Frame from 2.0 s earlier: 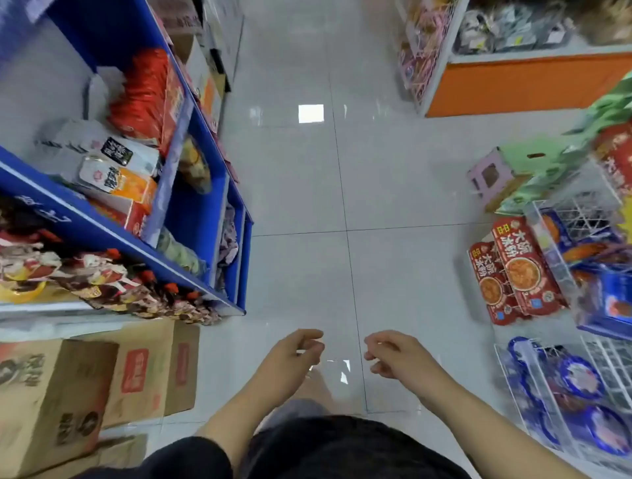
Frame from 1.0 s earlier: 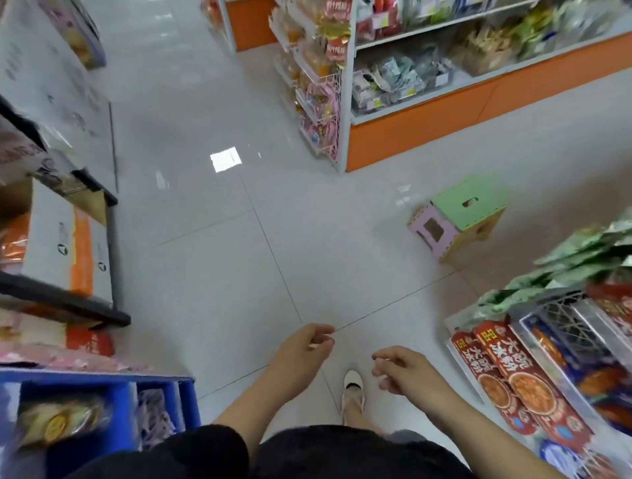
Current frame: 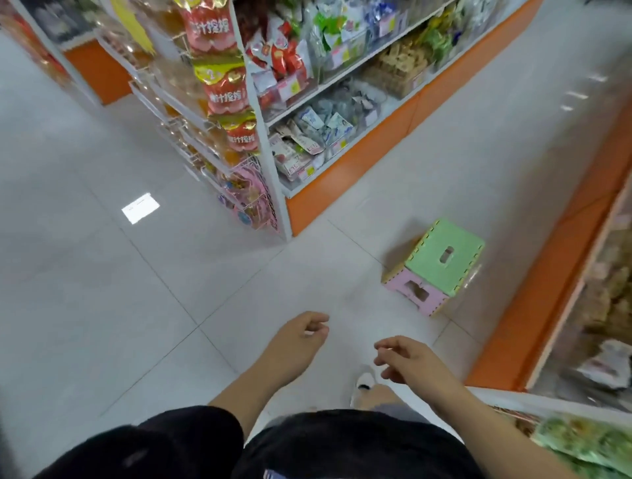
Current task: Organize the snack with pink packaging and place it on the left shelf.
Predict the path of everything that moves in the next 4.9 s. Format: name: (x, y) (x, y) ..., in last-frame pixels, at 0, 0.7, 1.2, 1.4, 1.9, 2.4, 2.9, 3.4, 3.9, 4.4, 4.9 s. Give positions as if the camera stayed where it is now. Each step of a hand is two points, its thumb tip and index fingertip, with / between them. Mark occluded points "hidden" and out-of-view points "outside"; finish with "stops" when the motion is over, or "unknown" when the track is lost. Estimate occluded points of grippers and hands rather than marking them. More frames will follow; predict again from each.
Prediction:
pink dried bayberry packet: hidden (364, 101) (364, 101) (364, 101) (364, 101) (364, 101) (364, 101) (368, 92) (388, 123) (379, 120) (337, 109)
left hand: (326, 322)/(331, 313) (377, 156)/(382, 150) (383, 78)/(388, 73) (398, 51)/(403, 47) (396, 36)/(398, 32) (357, 102)/(355, 100) (359, 117)/(357, 109) (361, 116)/(360, 107) (387, 113)/(388, 116) (376, 117)/(368, 115) (338, 110)/(331, 107)
right hand: (380, 350)/(372, 348) (409, 147)/(405, 147) (405, 89)/(400, 92) (413, 75)/(408, 78) (413, 27)/(410, 29) (376, 83)/(375, 84) (366, 109)/(362, 97) (380, 89)/(375, 91) (403, 108)/(398, 109) (394, 107)/(394, 105) (349, 81)/(347, 78)

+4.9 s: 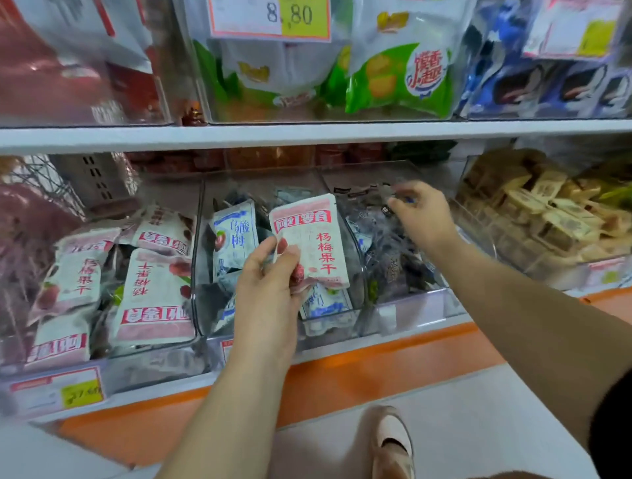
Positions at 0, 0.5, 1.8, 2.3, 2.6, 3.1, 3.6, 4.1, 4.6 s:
pink dried bayberry packet: (310, 243) (306, 235) (244, 366) (92, 312) (107, 228) hidden hidden hidden hidden
pink dried bayberry packet: hidden hidden (253, 328) (99, 305) (132, 235) (139, 224) (133, 229) hidden hidden
pink dried bayberry packet: (154, 298) (154, 298) (154, 298) (154, 298) (154, 298) (154, 298) (153, 297) (147, 258) (140, 313)
clear green plum packet: hidden hidden hidden hidden hidden hidden hidden (66, 297) outside
left hand: (295, 246)/(284, 230) (287, 237)/(277, 221) (174, 306)/(249, 297) (99, 302)/(76, 274) (123, 231)/(108, 210) (96, 279)/(109, 269) (122, 280)/(118, 275) (46, 265)/(38, 275) outside
right hand: (391, 195)/(390, 189) (370, 193)/(366, 183) (274, 387)/(248, 300) (135, 353)/(118, 278) (146, 278)/(136, 226) (139, 279)/(141, 225) (137, 334)/(129, 270) (147, 289)/(128, 249) (94, 268)/(82, 253)

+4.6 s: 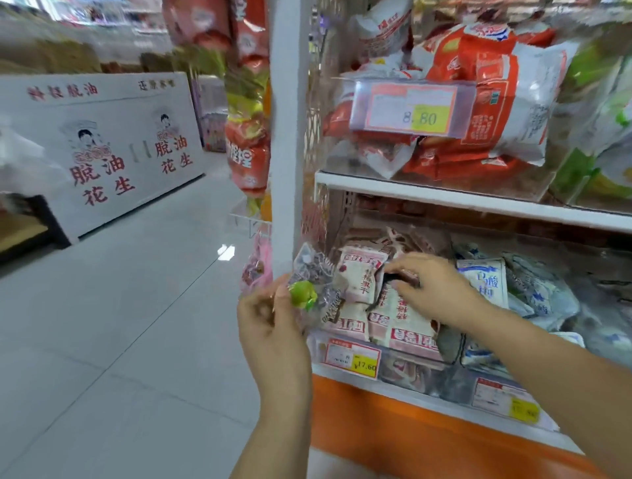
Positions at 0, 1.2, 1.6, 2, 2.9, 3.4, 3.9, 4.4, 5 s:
clear green plum packet: (316, 286) (304, 270) (307, 261) (317, 262) (326, 261) stops
left hand: (281, 281)/(284, 283) (273, 251)/(271, 253) (286, 242)/(283, 243) (296, 241)/(295, 242) (307, 239)/(305, 241) stops
right hand: (390, 279)/(379, 265) (375, 266)/(371, 252) (397, 262)/(396, 259) (390, 252)/(386, 248) (377, 291)/(396, 305) (390, 251)/(378, 245) (368, 277)/(378, 272) (384, 281)/(375, 245) (366, 281)/(360, 245)

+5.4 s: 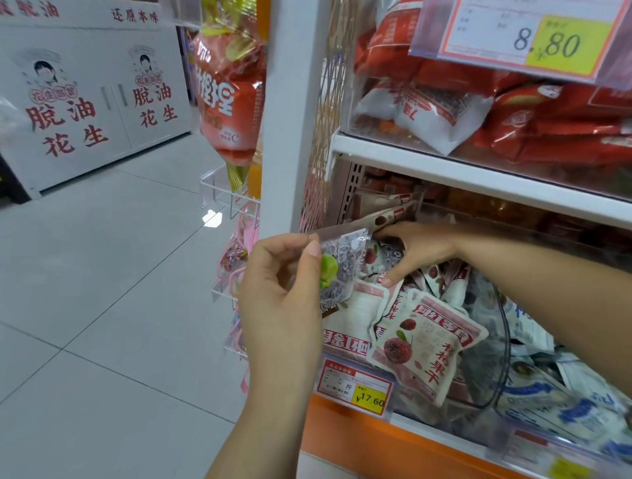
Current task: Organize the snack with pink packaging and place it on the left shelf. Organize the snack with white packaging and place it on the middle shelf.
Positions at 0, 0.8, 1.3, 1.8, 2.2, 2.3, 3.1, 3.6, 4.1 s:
clear green plum packet: (336, 268) (337, 267) (360, 296) outside outside outside outside outside hidden
clear green plum packet: (387, 257) (388, 254) (451, 285) hidden outside outside outside outside hidden
left hand: (316, 237)/(314, 240) (317, 236)/(318, 240) (329, 263)/(332, 268) (516, 412)/(547, 449) outside outside outside outside outside
right hand: (378, 280)/(370, 229) (378, 261)/(373, 246) (488, 265)/(465, 263) outside outside outside outside outside outside

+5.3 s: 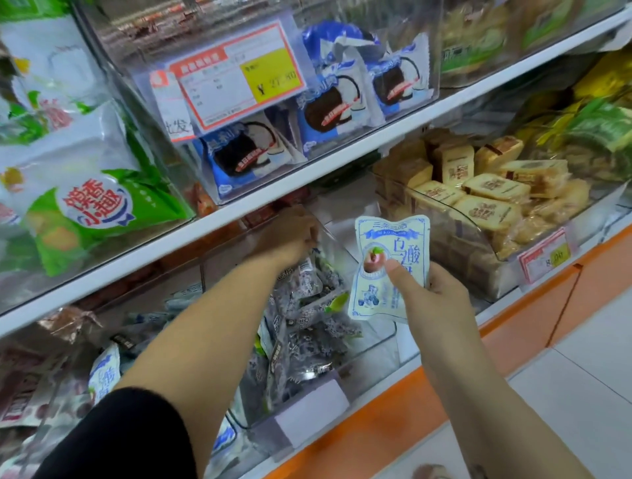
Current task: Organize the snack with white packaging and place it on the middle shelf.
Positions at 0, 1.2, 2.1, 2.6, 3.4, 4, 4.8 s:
white and blue plum packet: (389, 268) (349, 300) (341, 290) (215, 393) (156, 373) (179, 328) (166, 326)
white and blue plum packet: hidden (301, 292) (296, 279) (153, 379) (123, 396) (195, 353) hidden
white and blue plum packet: hidden hidden (243, 289) (137, 451) hidden hidden hidden
left hand: (311, 240)/(313, 239) (264, 251)/(277, 264) (210, 273)/(211, 277) (58, 431)/(82, 444) outside outside (23, 455)/(25, 429)
right hand: (391, 256)/(384, 256) (338, 288)/(333, 288) (330, 278)/(328, 275) (179, 410)/(184, 380) (110, 387)/(111, 397) (144, 364)/(167, 304) (121, 358)/(140, 331)

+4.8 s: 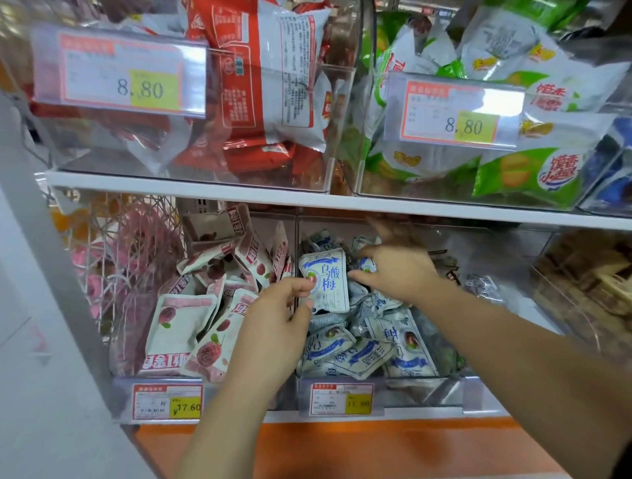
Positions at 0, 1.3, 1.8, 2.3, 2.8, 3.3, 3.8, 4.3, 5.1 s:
white and blue plum packet: (368, 262) (415, 279) stops
clear green plum packet: hidden hidden hidden hidden hidden hidden hidden (397, 292) (475, 298)
left hand: (308, 295)/(317, 278) (353, 320)/(366, 298) (385, 316)/(403, 289) (346, 236)/(357, 235) (386, 275)/(394, 273) (388, 334)/(376, 322) (374, 315)/(374, 309) (366, 267)/(387, 267) (390, 319)/(395, 300)
right hand: (348, 266)/(354, 254) (418, 333)/(411, 315) (425, 317)/(415, 303) (425, 314)/(416, 302) (425, 314)/(415, 303) (417, 327)/(407, 306) (417, 339)/(405, 303) (417, 341)/(407, 300) (493, 312)/(502, 282)

